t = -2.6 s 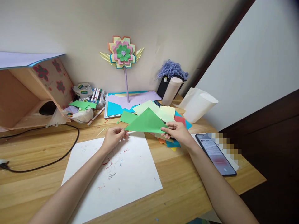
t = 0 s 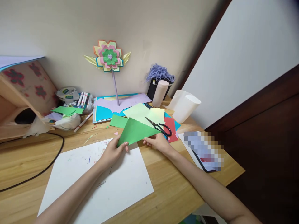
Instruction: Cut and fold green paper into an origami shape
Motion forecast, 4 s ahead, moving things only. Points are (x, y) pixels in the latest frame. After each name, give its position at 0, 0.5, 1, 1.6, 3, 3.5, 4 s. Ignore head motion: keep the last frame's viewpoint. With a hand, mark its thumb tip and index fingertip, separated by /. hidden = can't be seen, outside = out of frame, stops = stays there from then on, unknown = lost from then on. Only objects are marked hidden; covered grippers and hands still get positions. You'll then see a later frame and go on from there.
green square origami paper: (135, 132) (131, 131) (135, 142) (137, 134) (135, 135) (133, 145) (128, 157)
left hand: (128, 142)/(128, 145) (123, 141)/(123, 145) (126, 150)/(126, 145) (119, 137)/(118, 129) (122, 140)/(121, 134) (129, 161)/(136, 153) (105, 173)/(113, 170)
right hand: (143, 138)/(144, 141) (155, 125)/(155, 127) (143, 145)/(149, 148) (147, 139)/(158, 139) (148, 136)/(150, 140) (142, 145)/(151, 146) (145, 143)/(147, 138)

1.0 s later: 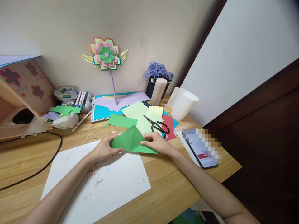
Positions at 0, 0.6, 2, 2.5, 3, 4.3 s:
green square origami paper: (132, 141) (135, 133) (132, 134) (131, 143) (126, 155) (121, 148)
left hand: (124, 149)/(124, 143) (117, 136)/(116, 128) (119, 139)/(119, 132) (127, 159)/(133, 151) (102, 171)/(111, 168) (109, 151)/(108, 146)
right hand: (141, 143)/(147, 146) (145, 137)/(156, 137) (146, 135)/(148, 138) (139, 143)/(149, 144) (143, 141)/(144, 136) (132, 145)/(138, 146)

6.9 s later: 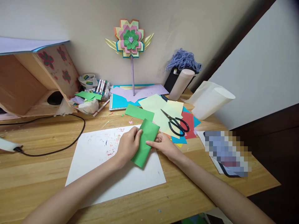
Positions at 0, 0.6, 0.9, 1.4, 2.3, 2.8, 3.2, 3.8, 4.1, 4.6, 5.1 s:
green square origami paper: (145, 143) (145, 143) (144, 143) (144, 144) (148, 133) (147, 130) (146, 129) (151, 133) (158, 124) (153, 127) (146, 125)
left hand: (141, 131)/(138, 139) (141, 131)/(138, 138) (140, 131)/(136, 139) (140, 132)/(136, 139) (147, 138)/(145, 144) (146, 135)/(144, 142) (144, 133)/(143, 139) (145, 136)/(141, 143) (151, 137)/(148, 139) (149, 138)/(144, 149) (142, 135)/(135, 143)
right hand: (147, 142)/(144, 138) (151, 133)/(150, 139) (154, 130)/(154, 137) (158, 126)/(154, 134) (151, 135)/(150, 140) (150, 138)/(146, 139) (147, 142)/(146, 144) (151, 141)/(151, 145) (155, 131)/(160, 141) (151, 138)/(153, 142) (160, 132)/(162, 136)

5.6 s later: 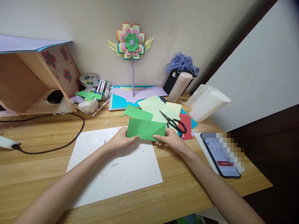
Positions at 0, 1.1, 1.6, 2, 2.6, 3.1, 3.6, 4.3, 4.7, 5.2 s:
green square origami paper: (146, 130) (150, 127) (150, 127) (149, 132) (146, 132) (143, 133) (142, 134) (146, 134) (146, 134) (140, 155)
left hand: (139, 137)/(133, 141) (130, 130)/(128, 131) (127, 126)/(126, 127) (133, 137)/(139, 138) (140, 144)/(145, 141) (136, 133)/(132, 135) (136, 136)/(132, 128) (137, 131)/(136, 131) (137, 131)/(135, 133) (143, 144)/(132, 149)
right hand: (154, 134)/(155, 136) (155, 134)/(155, 137) (162, 128)/(165, 130) (160, 129)/(168, 135) (164, 138)/(159, 135) (156, 131)/(162, 135) (154, 130)/(157, 133) (157, 130)/(159, 124) (158, 129)/(164, 133) (149, 140)/(155, 143)

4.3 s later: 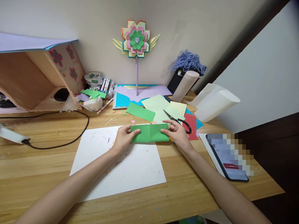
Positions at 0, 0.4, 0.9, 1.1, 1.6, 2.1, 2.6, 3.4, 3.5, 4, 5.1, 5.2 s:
green square origami paper: (149, 133) (149, 134) (144, 154) (144, 153) (145, 153) (146, 151) (147, 144) (148, 143) (148, 143) (148, 145) stops
left hand: (141, 130)/(139, 130) (141, 130)/(139, 132) (146, 143)/(136, 147) (147, 142)/(135, 146) (148, 141)/(141, 149) (147, 139)/(140, 147) (144, 133)/(138, 142) (144, 133)/(139, 140) (144, 133)/(139, 141) (145, 135)/(139, 142) stops
right hand: (161, 130)/(163, 124) (162, 128)/(168, 132) (153, 140)/(159, 142) (153, 139)/(157, 142) (154, 139)/(156, 140) (156, 135)/(157, 138) (154, 137)/(153, 129) (155, 134)/(157, 142) (157, 132)/(159, 142) (162, 128)/(161, 142) (156, 133)/(157, 138) (155, 134)/(155, 134)

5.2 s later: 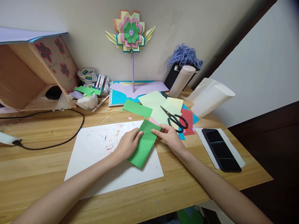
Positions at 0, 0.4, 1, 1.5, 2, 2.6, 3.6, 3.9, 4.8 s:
green square origami paper: (144, 144) (145, 142) (148, 136) (149, 130) (146, 127) (147, 124) (150, 124) (148, 124) (146, 122)
left hand: (142, 132)/(138, 140) (142, 132)/(138, 139) (148, 136)/(148, 139) (148, 134)/(148, 140) (146, 133)/(146, 137) (145, 132)/(144, 135) (149, 135)/(147, 140) (147, 134)/(144, 139) (143, 131)/(141, 133)
right hand: (152, 131)/(152, 131) (151, 133)/(148, 133) (151, 130)/(155, 138) (152, 129)/(155, 137) (149, 133)/(148, 136) (146, 139)/(146, 136) (148, 136)/(148, 140) (152, 132)/(153, 138) (153, 128)/(155, 131)

